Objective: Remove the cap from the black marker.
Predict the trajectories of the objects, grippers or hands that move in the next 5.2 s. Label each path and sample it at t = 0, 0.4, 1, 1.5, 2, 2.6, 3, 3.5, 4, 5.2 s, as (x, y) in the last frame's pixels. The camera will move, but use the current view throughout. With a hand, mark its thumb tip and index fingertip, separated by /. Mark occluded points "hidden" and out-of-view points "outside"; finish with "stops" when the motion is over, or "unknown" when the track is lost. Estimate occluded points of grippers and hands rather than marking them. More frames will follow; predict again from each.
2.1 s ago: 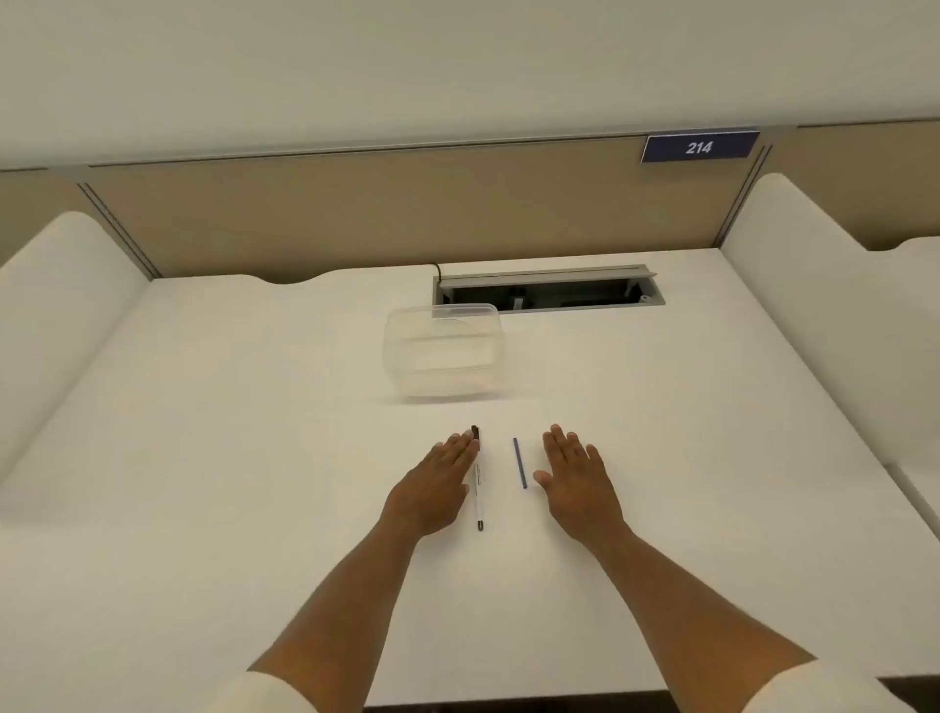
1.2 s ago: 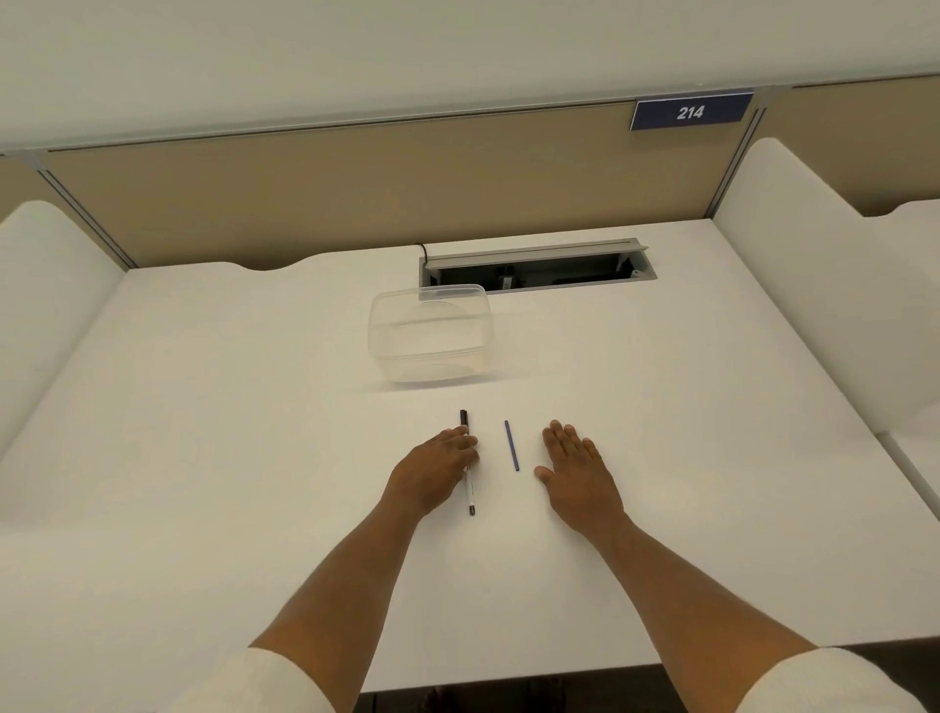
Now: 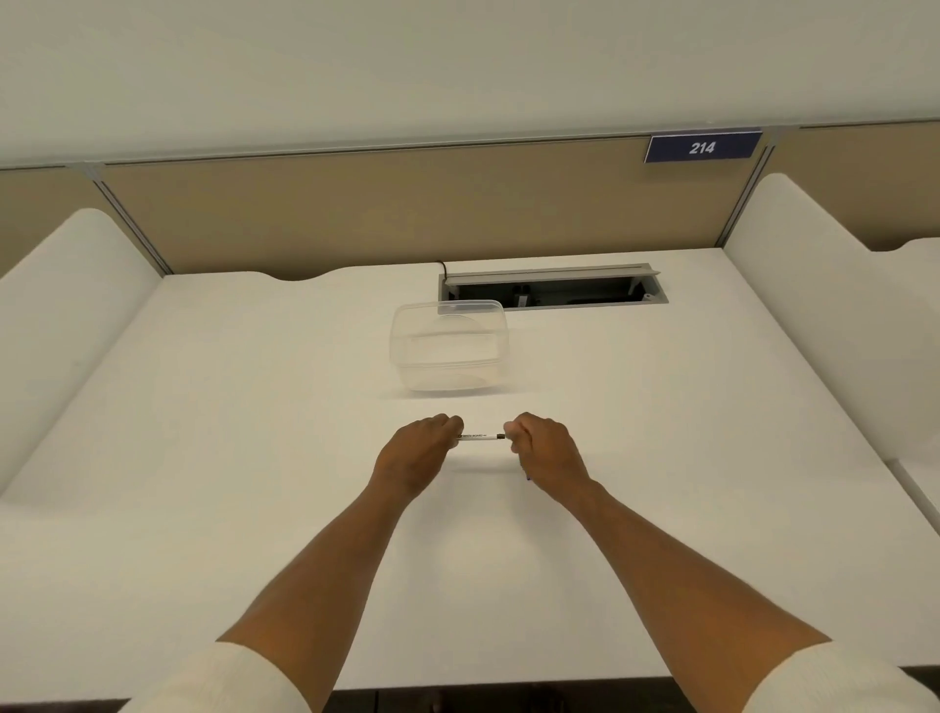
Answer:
white marker body: (464, 437) (456, 435) (460, 435) (460, 433) (459, 437) (458, 438) (452, 436) stops
left hand: (446, 436)/(449, 437) (441, 433)/(442, 432) (445, 432)/(447, 435) (426, 435)/(441, 444) (446, 434)/(446, 435) (433, 433)/(444, 441) (434, 429)/(438, 436) (431, 428)/(434, 434) stops
right hand: (512, 424)/(516, 448) (492, 419)/(499, 453) (492, 417)/(501, 445) (491, 414)/(498, 444) (489, 416)/(498, 450) (492, 422)/(497, 449) (490, 408)/(490, 440) (485, 429)/(486, 434) stops

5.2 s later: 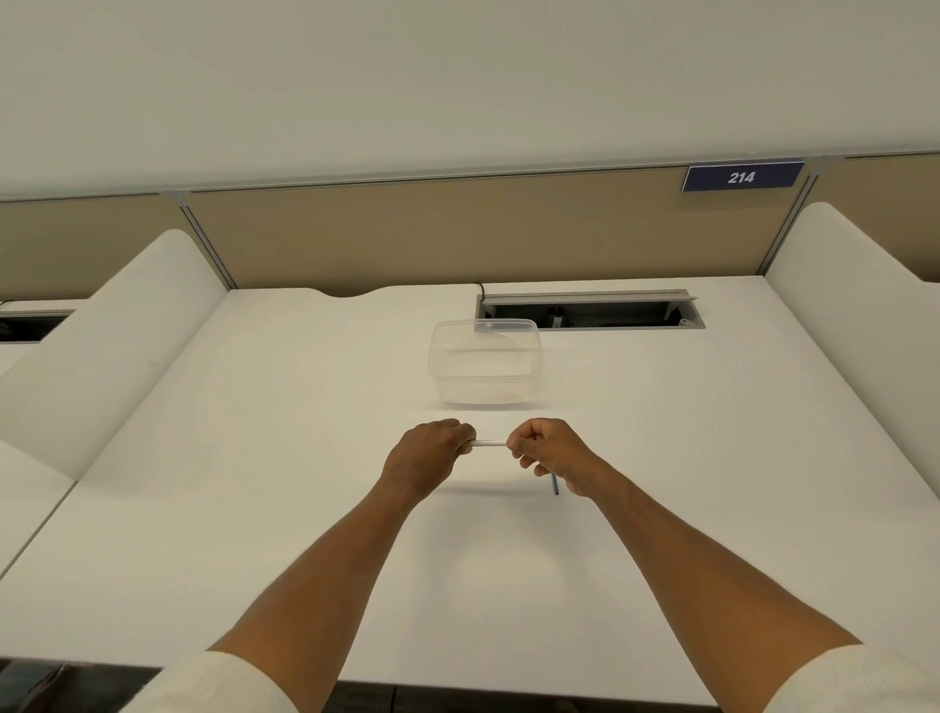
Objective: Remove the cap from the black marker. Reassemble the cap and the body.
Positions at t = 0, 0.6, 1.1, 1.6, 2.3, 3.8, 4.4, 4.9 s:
white marker body: (477, 444) (479, 440) (481, 438) (479, 441) (477, 432) (470, 432) (456, 435) (450, 450)
short black marker cap: hidden hidden hidden hidden hidden (506, 425) (521, 432) (518, 456)
left hand: (461, 439)/(463, 443) (463, 438)/(465, 442) (464, 437)/(467, 441) (462, 438)/(466, 443) (440, 433)/(464, 440) (454, 431)/(460, 446) (442, 437)/(453, 440) (435, 453)/(449, 453)
right hand: (510, 444)/(512, 447) (510, 441)/(513, 446) (511, 433)/(515, 449) (506, 430)/(511, 450) (509, 429)/(510, 438) (520, 428)/(517, 436) (531, 448)/(528, 448) (527, 472)/(528, 472)

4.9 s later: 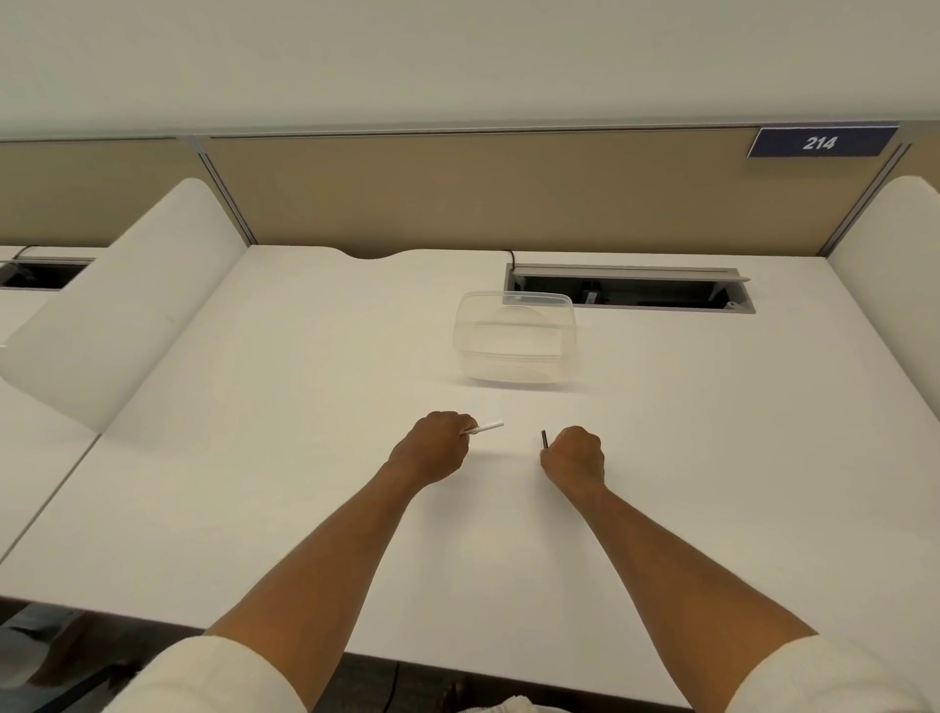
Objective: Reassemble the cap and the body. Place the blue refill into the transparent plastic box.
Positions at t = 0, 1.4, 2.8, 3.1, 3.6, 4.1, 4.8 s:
white marker body: (474, 431) (479, 432) (528, 435) (528, 429) stops
left hand: (458, 433)/(472, 433) (463, 436)/(468, 446) (486, 483)/(473, 430) (490, 491)/(472, 428) (491, 491)/(471, 426) (488, 492)/(472, 426) (507, 473)/(508, 454)
right hand: (552, 458)/(554, 457) (571, 441)/(567, 444) (520, 450)/(516, 455) (520, 444)/(518, 454) (525, 443)/(531, 460) (528, 449)/(524, 459) (524, 448)/(519, 452)

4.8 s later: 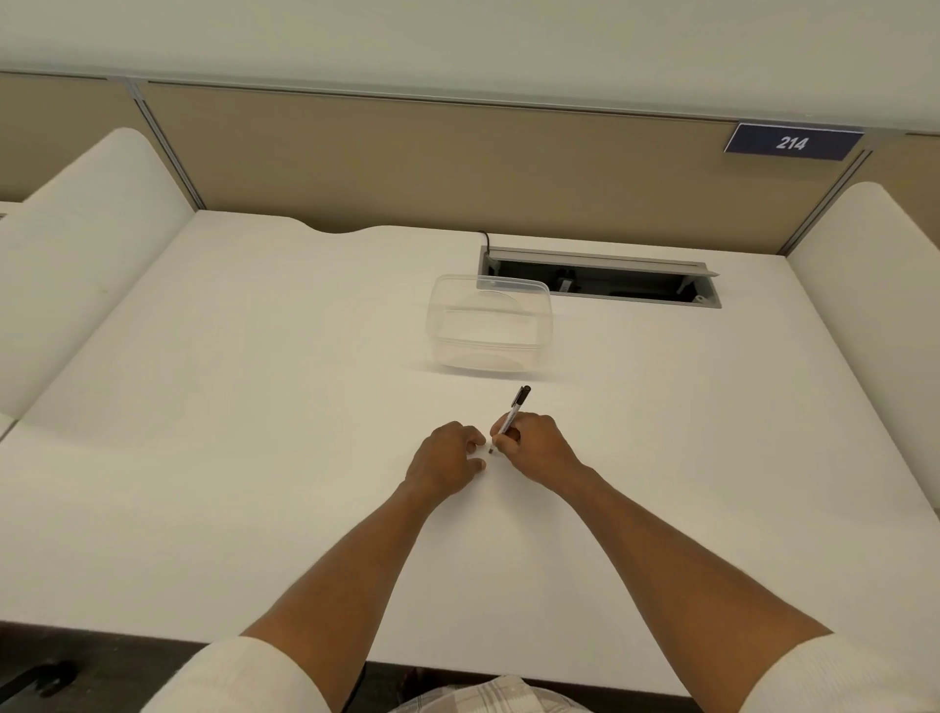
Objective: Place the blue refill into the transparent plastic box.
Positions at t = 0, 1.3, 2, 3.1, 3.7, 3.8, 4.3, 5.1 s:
white marker body: (510, 419) (526, 372) (507, 437) (497, 449) stops
black refill: (491, 450) (491, 430) (464, 429) (452, 433) (453, 435) (452, 434) (472, 430) (497, 348)
left hand: (481, 464)/(482, 445) (477, 453)/(478, 454) (451, 453)/(454, 455) (439, 458)/(442, 460) (439, 460)/(441, 462) (438, 459)/(440, 461) (447, 439)/(455, 439) (470, 350)/(478, 348)
right hand: (499, 440)/(494, 443) (510, 389)/(506, 398) (497, 456)/(514, 461) (491, 470)/(508, 467) (491, 467)/(508, 468) (494, 462)/(510, 465) (505, 428)/(510, 422) (520, 345)/(517, 341)

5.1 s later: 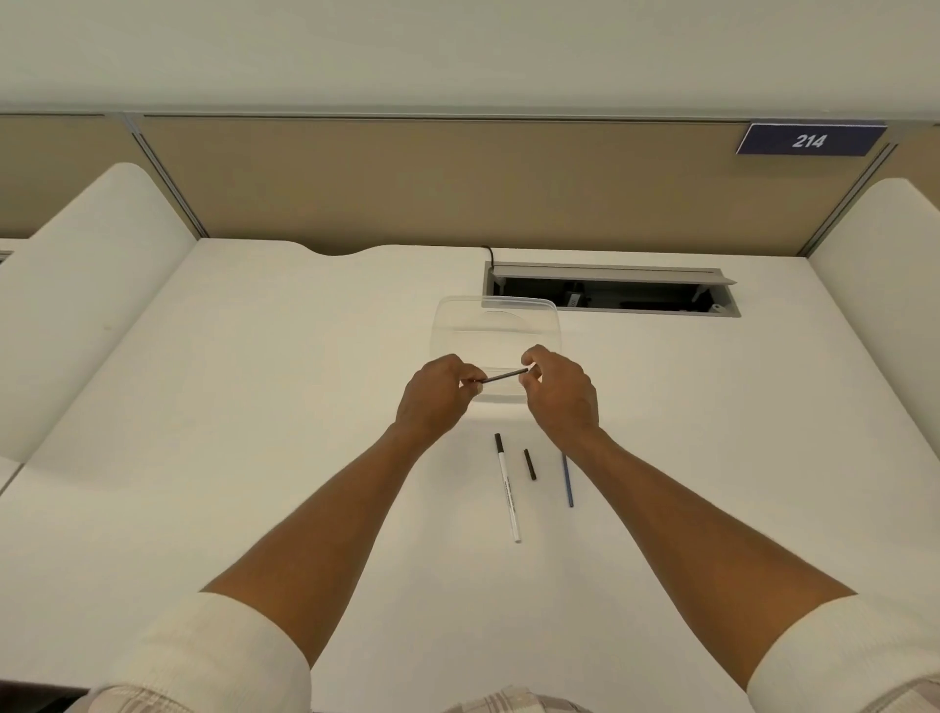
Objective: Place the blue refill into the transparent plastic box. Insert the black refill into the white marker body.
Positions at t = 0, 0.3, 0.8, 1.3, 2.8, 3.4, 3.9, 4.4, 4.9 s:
black refill: (504, 376) (504, 339) (499, 334) (496, 352) stops
left hand: (475, 379)/(484, 376) (476, 341)/(484, 339) (462, 334)/(474, 336) (463, 346)/(469, 347) (458, 327)/(474, 326) (454, 373)/(468, 368) (473, 482)/(483, 464) (492, 503)/(512, 478) (492, 498)/(513, 498)
right hand: (527, 372)/(525, 368) (530, 340)/(525, 339) (529, 332)/(519, 332) (519, 350)/(513, 344) (531, 332)/(518, 330) (533, 356)/(523, 354) (541, 448)/(534, 442) (549, 512)/(536, 502) (552, 528)/(537, 516)

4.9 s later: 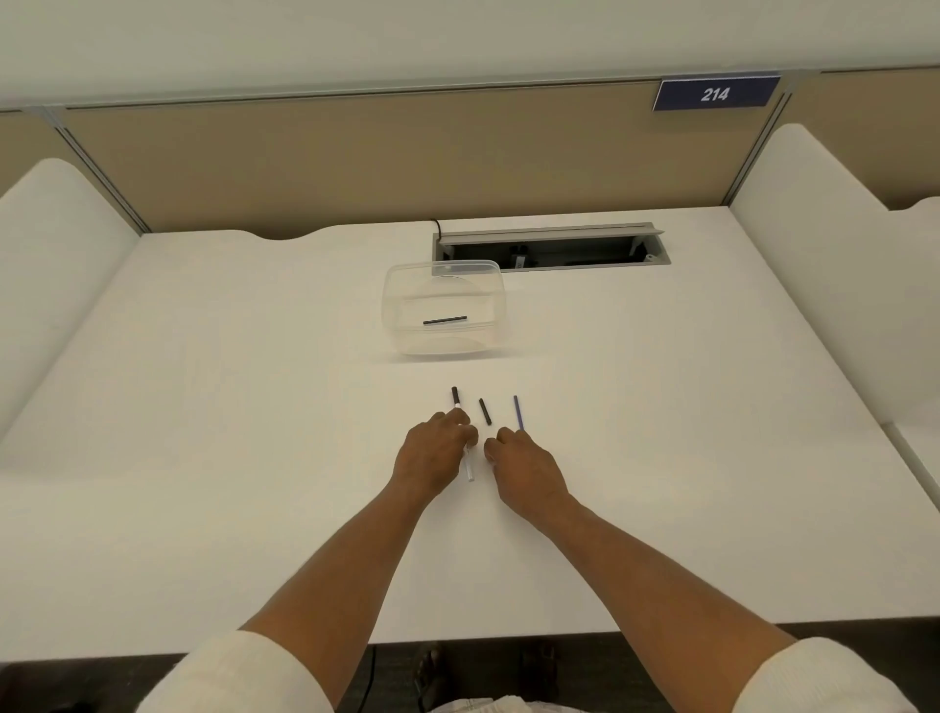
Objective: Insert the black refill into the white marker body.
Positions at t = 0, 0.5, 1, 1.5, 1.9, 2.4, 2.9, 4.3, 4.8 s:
white marker body: (464, 434) (455, 440) (451, 439) (439, 421) stops
short black marker cap: (485, 412) (485, 412) (485, 412) (485, 409) (485, 408) (477, 404) (482, 419) (480, 438) (480, 438)
blue refill: (520, 418) (520, 418) (520, 418) (520, 418) (520, 418) (520, 418) (520, 418) (490, 413) (475, 419)
left hand: (451, 443)/(470, 441) (449, 441)/(461, 446) (429, 430)/(440, 430) (411, 416)/(424, 415) stops
right hand: (507, 463)/(493, 455) (508, 463)/(494, 456) (501, 442)/(490, 436) (492, 408)/(498, 408) (488, 408)/(494, 407) (489, 404)/(490, 402) (491, 421)/(490, 418) (507, 418)/(505, 421) (495, 420)/(494, 425)

